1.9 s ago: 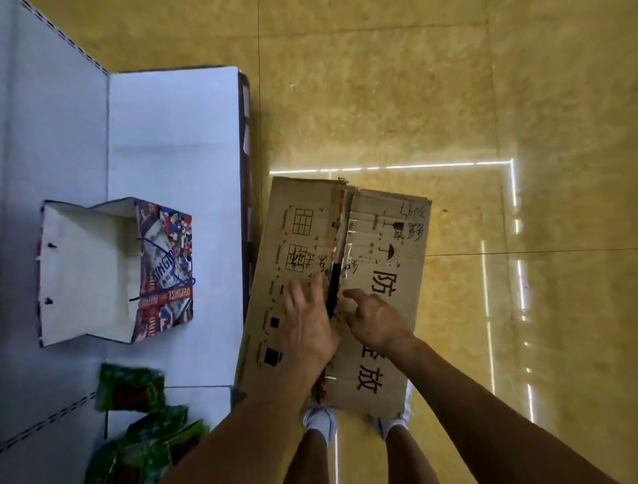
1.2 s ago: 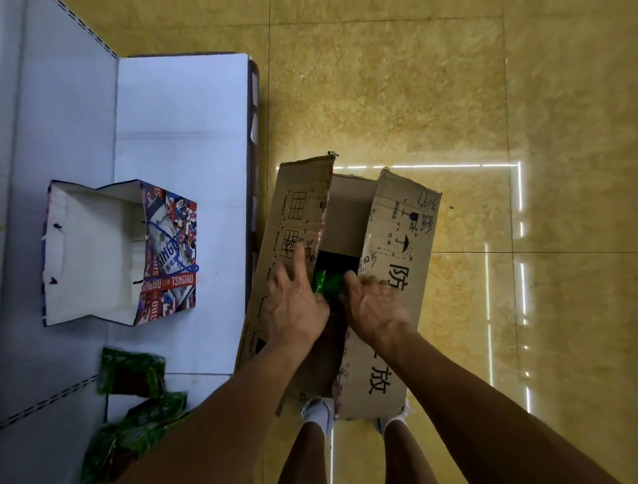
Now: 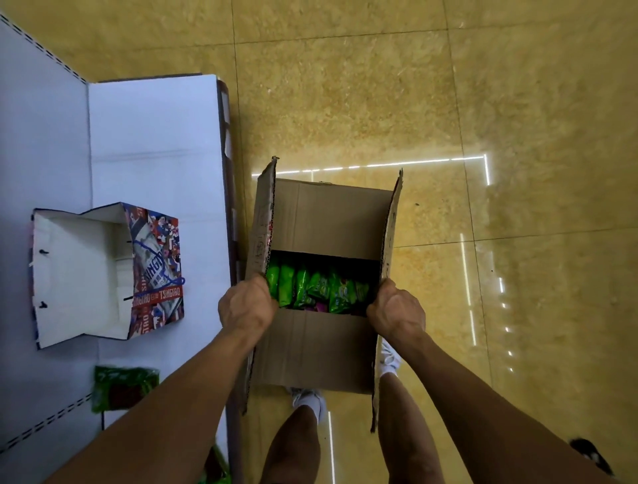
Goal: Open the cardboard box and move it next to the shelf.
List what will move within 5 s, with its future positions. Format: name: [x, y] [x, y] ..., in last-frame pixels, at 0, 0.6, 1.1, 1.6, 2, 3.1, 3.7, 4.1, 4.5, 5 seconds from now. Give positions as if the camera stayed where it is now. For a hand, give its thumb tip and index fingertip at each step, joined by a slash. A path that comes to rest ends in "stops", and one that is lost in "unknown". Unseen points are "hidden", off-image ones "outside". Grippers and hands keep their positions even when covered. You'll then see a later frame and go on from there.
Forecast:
cardboard box: [321, 287] [363, 229] [399, 101] [358, 6] outside outside outside outside outside outside
left hand: [269, 293]/[256, 284] [294, 232]/[282, 231] [328, 90]/[312, 77] outside outside outside outside outside outside outside
right hand: [375, 300]/[384, 291] [431, 220]/[433, 216] [470, 96]/[477, 94] [436, 4]/[442, 4] outside outside outside outside outside outside

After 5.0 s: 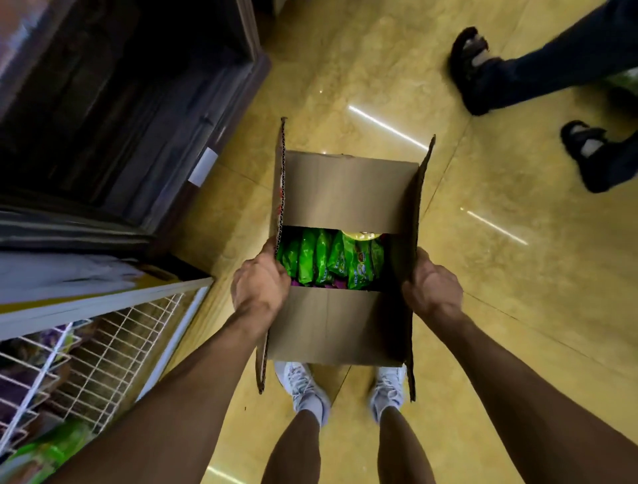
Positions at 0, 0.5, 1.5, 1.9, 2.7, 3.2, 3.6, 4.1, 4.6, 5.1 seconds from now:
cardboard box: [341, 259] [342, 257] [353, 257] [341, 257] [330, 255] [339, 254] [344, 251] [345, 244] [338, 255] [338, 248]
left hand: [276, 264]/[273, 239] [268, 270]/[255, 238] [293, 334]/[271, 316] [264, 335]/[237, 303] [282, 330]/[265, 301] [325, 263]/[313, 239] [341, 246]/[332, 223] [332, 171]/[333, 126] [333, 177]/[334, 145] [343, 283]/[340, 263]
right hand: [409, 277]/[420, 247] [408, 296]/[422, 237] [443, 334]/[441, 308] [386, 336]/[382, 310] [318, 336]/[312, 308] [350, 270]/[351, 252] [355, 249]/[355, 229] [365, 182]/[367, 146] [359, 183]/[362, 151] [348, 286]/[347, 272]

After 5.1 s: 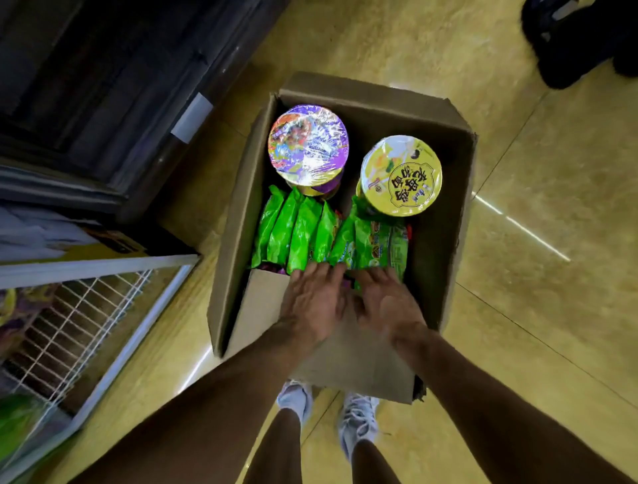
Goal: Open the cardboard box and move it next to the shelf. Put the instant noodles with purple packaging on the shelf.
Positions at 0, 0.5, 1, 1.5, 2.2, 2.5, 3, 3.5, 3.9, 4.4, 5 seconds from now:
cardboard box: [344, 239] [350, 244] [351, 261] [324, 278] [338, 257] [336, 264] [328, 272] [294, 304] [316, 298] [327, 317] [333, 311]
left hand: [344, 287]/[344, 260] [351, 308]/[347, 282] [345, 372]/[332, 359] outside [291, 413]/[280, 356] [280, 432]/[275, 373] [252, 392]/[244, 340] [232, 283]/[236, 243] [254, 232]/[262, 197] [281, 257]/[286, 225] [323, 293]/[325, 268]
right hand: [350, 293]/[353, 273] [359, 327]/[357, 286] [359, 414]/[356, 372] outside/[305, 460] [291, 419]/[310, 364] [297, 425]/[301, 376] [254, 377]/[254, 348] [253, 249]/[250, 235] [265, 226]/[265, 219] [294, 242]/[287, 226] [334, 285]/[340, 284]

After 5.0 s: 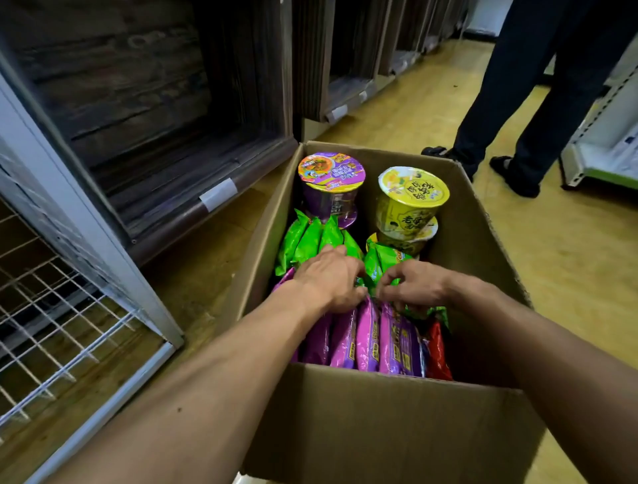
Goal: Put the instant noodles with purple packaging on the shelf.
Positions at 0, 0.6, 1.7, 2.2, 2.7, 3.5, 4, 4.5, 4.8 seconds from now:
purple instant noodle packet: [391, 341] [394, 324] [327, 208] [320, 213] [336, 220] [335, 237] [237, 190] [153, 222] [74, 271]
purple instant noodle packet: [411, 349] [411, 349] [411, 349] [376, 333] [417, 292] [391, 234] hidden hidden hidden
left hand: [367, 288]/[361, 270] [363, 268]/[358, 278] [321, 190]/[300, 191] [323, 192]/[307, 191] [323, 203]/[322, 197] [323, 225]/[323, 217] [209, 167]/[210, 168] [110, 207]/[133, 218] [16, 268]/[45, 254]
right hand: [375, 293]/[381, 298] [373, 266]/[391, 278] [372, 163]/[361, 164] [379, 313]/[391, 319] [414, 242]/[408, 245] [325, 171]/[313, 176] [282, 122]/[267, 159] [159, 172]/[152, 197] [68, 196]/[78, 233]

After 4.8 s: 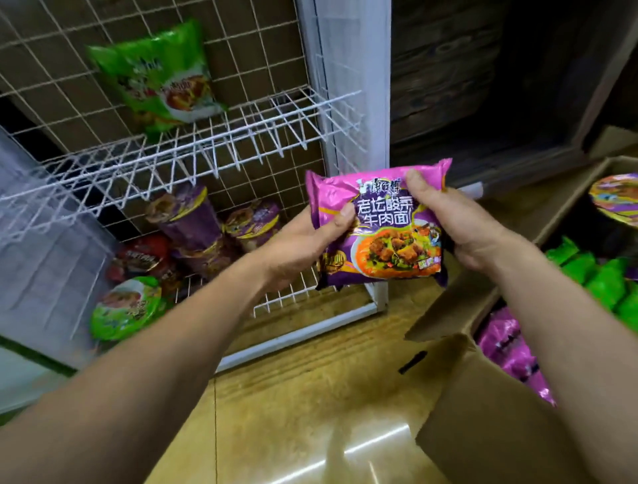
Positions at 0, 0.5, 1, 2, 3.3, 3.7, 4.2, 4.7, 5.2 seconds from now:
purple instant noodle packet: [381, 226] [274, 216] [151, 198] outside hidden outside outside outside outside
left hand: [351, 212]/[359, 209] [217, 182]/[226, 170] [64, 155]/[99, 160] outside unknown
right hand: [401, 174]/[385, 200] [292, 149]/[292, 182] [141, 121]/[173, 160] outside unknown

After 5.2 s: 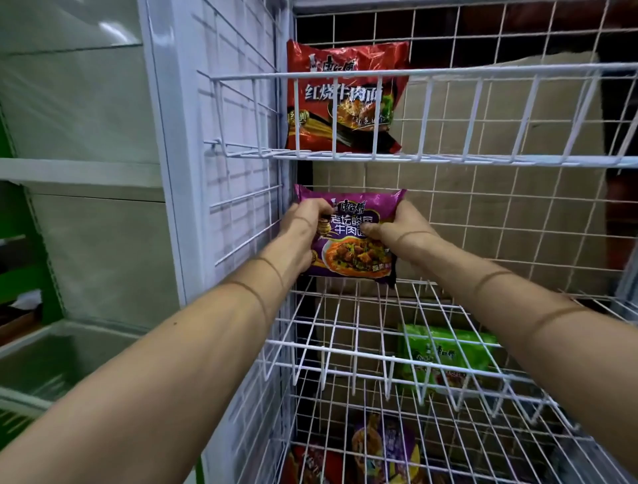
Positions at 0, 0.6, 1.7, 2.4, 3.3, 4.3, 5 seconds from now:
purple instant noodle packet: [350, 234] [348, 251] stops
green instant noodle packet: [447, 357] [447, 357] [447, 357] [447, 357] [451, 359] [357, 367] [342, 354]
left hand: [339, 216]/[328, 216] [336, 248]/[290, 223] [407, 342]/[419, 307] [441, 440]/[467, 446] [446, 373]/[403, 357] [323, 354]/[306, 337] [337, 357]/[317, 350]
right hand: [356, 227]/[374, 209] [356, 249]/[394, 213] [433, 337]/[416, 291] [469, 461]/[446, 413] [448, 377]/[460, 361] [367, 371]/[383, 371] [356, 372]/[359, 351]

